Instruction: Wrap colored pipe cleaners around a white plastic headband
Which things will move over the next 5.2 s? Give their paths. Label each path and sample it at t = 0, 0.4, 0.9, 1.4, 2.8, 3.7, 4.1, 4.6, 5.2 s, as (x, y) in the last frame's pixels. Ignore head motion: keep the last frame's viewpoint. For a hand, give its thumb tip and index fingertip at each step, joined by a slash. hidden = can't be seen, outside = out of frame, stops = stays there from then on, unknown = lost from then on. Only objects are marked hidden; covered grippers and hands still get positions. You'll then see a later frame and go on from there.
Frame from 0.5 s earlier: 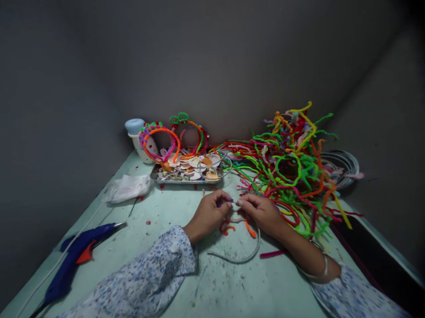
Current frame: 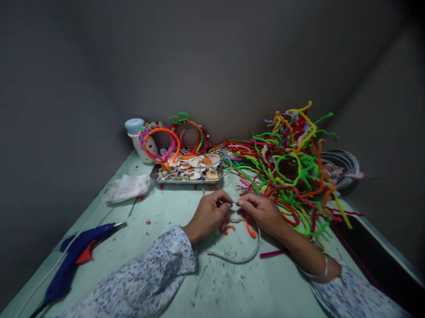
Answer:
left hand: (231, 205)/(234, 204) (233, 205)/(233, 201) (231, 205)/(233, 204) (235, 201)/(230, 207) (232, 203)/(232, 207) (229, 207)/(231, 206) (228, 208)/(229, 208) (228, 208)/(228, 207) (234, 209)/(230, 213)

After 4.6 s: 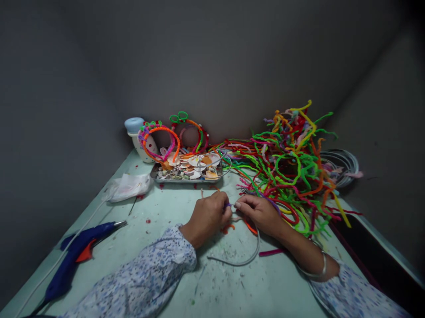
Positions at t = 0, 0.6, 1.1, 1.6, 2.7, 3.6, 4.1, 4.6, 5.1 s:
white headband with purple and green wrapping: (233, 208) (234, 207) (235, 207) (235, 206) (233, 205) (232, 206) (234, 204) (232, 205) (232, 193)
left hand: (227, 208)/(227, 206) (234, 208)/(229, 212) (231, 202)/(231, 209) (229, 202)/(231, 206) (231, 201)/(231, 207) (232, 202)/(229, 209) (229, 195)/(231, 207) (230, 201)/(226, 204) (221, 190)/(224, 193)
right hand: (237, 204)/(238, 212) (237, 204)/(238, 211) (238, 204)/(238, 210) (238, 204)/(237, 210) (238, 203)/(237, 211) (237, 204)/(237, 212) (238, 203)/(238, 212) (236, 203)/(234, 210) (241, 197)/(236, 196)

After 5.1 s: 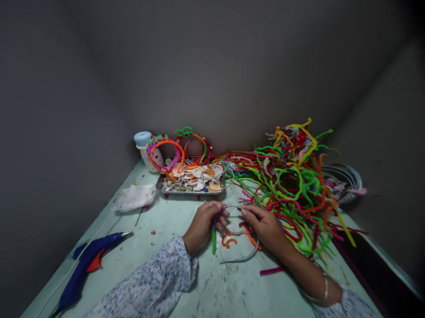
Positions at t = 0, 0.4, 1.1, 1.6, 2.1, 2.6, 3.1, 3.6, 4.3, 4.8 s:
white headband with purple and green wrapping: (234, 207) (234, 207) (235, 207) (236, 207) (236, 207) (236, 205) (237, 205) (232, 200) stops
left hand: (223, 204)/(226, 207) (225, 207)/(223, 209) (220, 207)/(223, 211) (222, 210)/(224, 216) (224, 210)/(224, 217) (223, 206)/(226, 215) (222, 204)/(226, 214) (213, 200)/(214, 206) (210, 202)/(208, 205) (211, 203)/(209, 206)
right hand: (243, 211)/(238, 210) (242, 212)/(237, 209) (247, 212)/(241, 206) (246, 212)/(240, 207) (246, 212)/(240, 207) (246, 211)/(241, 206) (247, 210)/(241, 206) (243, 209)/(237, 209) (246, 220)/(242, 225) (308, 187)/(304, 183)

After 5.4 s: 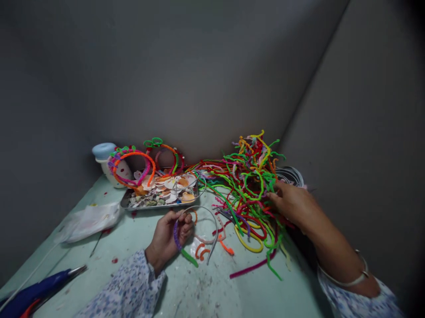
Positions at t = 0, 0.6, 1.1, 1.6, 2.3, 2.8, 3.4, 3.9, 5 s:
white headband with purple and green wrapping: (203, 208) (203, 207) (204, 207) (204, 207) (204, 207) (204, 207) (205, 207) (208, 207) (197, 197)
left hand: (183, 215)/(180, 220) (183, 215)/(182, 219) (183, 215)/(182, 219) (184, 215)/(183, 218) (185, 214)/(184, 218) (185, 214)/(186, 219) (186, 215)/(186, 219) (187, 215)/(188, 219) (173, 210)/(168, 212)
right hand: (269, 193)/(272, 194) (250, 194)/(246, 193) (268, 179)/(264, 175) (272, 177)/(269, 170) (244, 221)/(243, 219) (248, 213)/(245, 212) (256, 197)/(253, 201) (265, 189)/(267, 188) (225, 234)/(221, 234)

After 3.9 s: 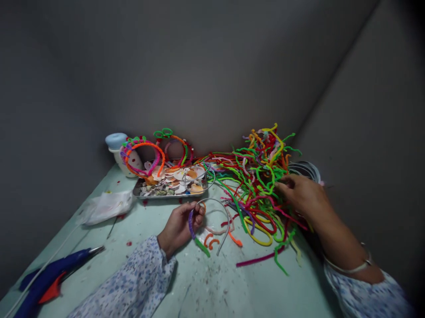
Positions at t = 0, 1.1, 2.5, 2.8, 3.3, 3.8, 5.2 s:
white headband with purple and green wrapping: (217, 200) (207, 189) (223, 208) (222, 208) (223, 217) (218, 213) (215, 213)
pale pink pipe cleaner: (218, 232) (213, 230) (236, 203) (233, 203) (227, 205) (226, 201) (231, 212)
left hand: (196, 206)/(197, 210) (183, 200)/(178, 202) (212, 206)/(219, 221) (212, 208)/(218, 219) (217, 216)/(221, 220) (218, 223)/(218, 221) (212, 219)/(212, 225)
right hand: (277, 184)/(279, 183) (234, 227)/(230, 226) (239, 199)/(239, 200) (240, 197)/(237, 197) (220, 215)/(218, 219) (222, 209)/(221, 213) (222, 222)/(217, 220)

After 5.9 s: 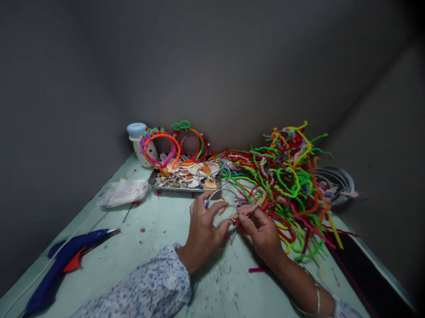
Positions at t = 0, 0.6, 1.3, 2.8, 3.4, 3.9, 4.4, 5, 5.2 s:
white headband with purple and green wrapping: (227, 190) (232, 199) (232, 206) (233, 219) (234, 222) (234, 220) stops
pale pink pipe cleaner: (252, 209) (249, 210) (250, 214) (257, 224) (258, 228) (259, 227) (259, 222) (258, 233) (256, 212)
left hand: (229, 219)/(228, 204) (231, 219)/(233, 219) (225, 216)/(229, 222) (229, 218)/(230, 220) (232, 226)/(231, 230) (237, 221)/(231, 225) (236, 223)/(232, 228) (231, 222)/(229, 227) (228, 221)/(229, 220)

